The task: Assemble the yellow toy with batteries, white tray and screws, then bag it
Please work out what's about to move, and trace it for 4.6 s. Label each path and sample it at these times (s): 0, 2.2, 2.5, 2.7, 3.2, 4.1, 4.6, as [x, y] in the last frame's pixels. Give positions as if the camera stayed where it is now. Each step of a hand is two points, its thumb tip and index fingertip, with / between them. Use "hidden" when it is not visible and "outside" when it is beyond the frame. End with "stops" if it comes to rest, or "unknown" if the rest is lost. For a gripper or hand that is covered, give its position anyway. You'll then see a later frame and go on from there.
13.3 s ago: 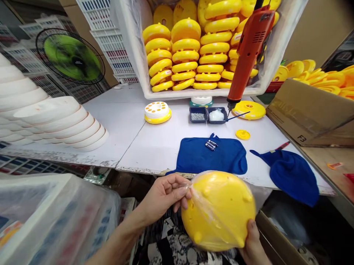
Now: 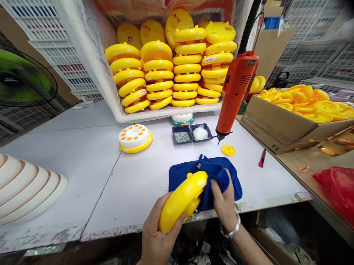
yellow round toy base: [183, 201] [162, 194] [174, 194] [184, 196] [196, 203] [181, 201] [182, 200]
crumpled blue wiping cloth: [216, 180] [295, 186] [281, 182] stops
left hand: [180, 210]/[171, 194] [138, 193]/[142, 187] [151, 189]/[155, 184] [160, 188]/[165, 183] [188, 217]/[187, 204] [163, 195]/[167, 191] [164, 195]/[168, 192]
right hand: [211, 180]/[209, 169] [295, 180]/[286, 180] unknown

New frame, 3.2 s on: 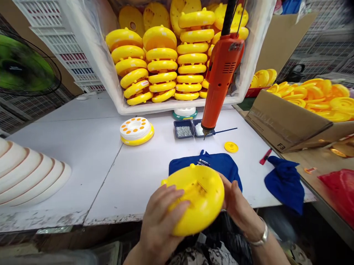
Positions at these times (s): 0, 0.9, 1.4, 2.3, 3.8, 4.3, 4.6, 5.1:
yellow round toy base: [194, 199] [180, 196] stops
black AA battery: [204, 162] [204, 162] [204, 158] [191, 190] stops
black AA battery: [203, 165] [203, 165] [203, 165] [203, 165] [201, 163] [197, 195] [197, 192] [197, 191]
left hand: [185, 212]/[185, 200] [161, 190]/[166, 185] [163, 189]/[167, 186] [164, 190]/[168, 185] stops
right hand: [225, 180]/[211, 171] [211, 162]/[208, 162] [206, 163]/[207, 163] [195, 185]/[194, 182] [205, 163]/[199, 161] [202, 202]/[196, 202] [201, 202]/[194, 201] [199, 201]/[197, 201]

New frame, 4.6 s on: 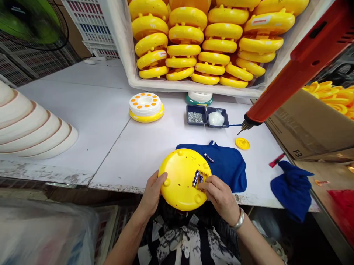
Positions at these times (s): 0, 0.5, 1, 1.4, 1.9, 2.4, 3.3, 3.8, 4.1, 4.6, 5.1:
black AA battery: [209, 158] [209, 158] [209, 158] [209, 158] [209, 158] [209, 158] [215, 159] [206, 177] [205, 180] stops
right hand: [205, 189]/[198, 187] [201, 188]/[200, 187] [201, 185]/[199, 188] [202, 185]/[201, 186] [203, 183]/[197, 177] [203, 181]/[198, 172] [215, 162]/[213, 159] [206, 172]/[204, 172] [205, 175]/[207, 174] [206, 178]/[206, 180] [205, 184]/[207, 186]

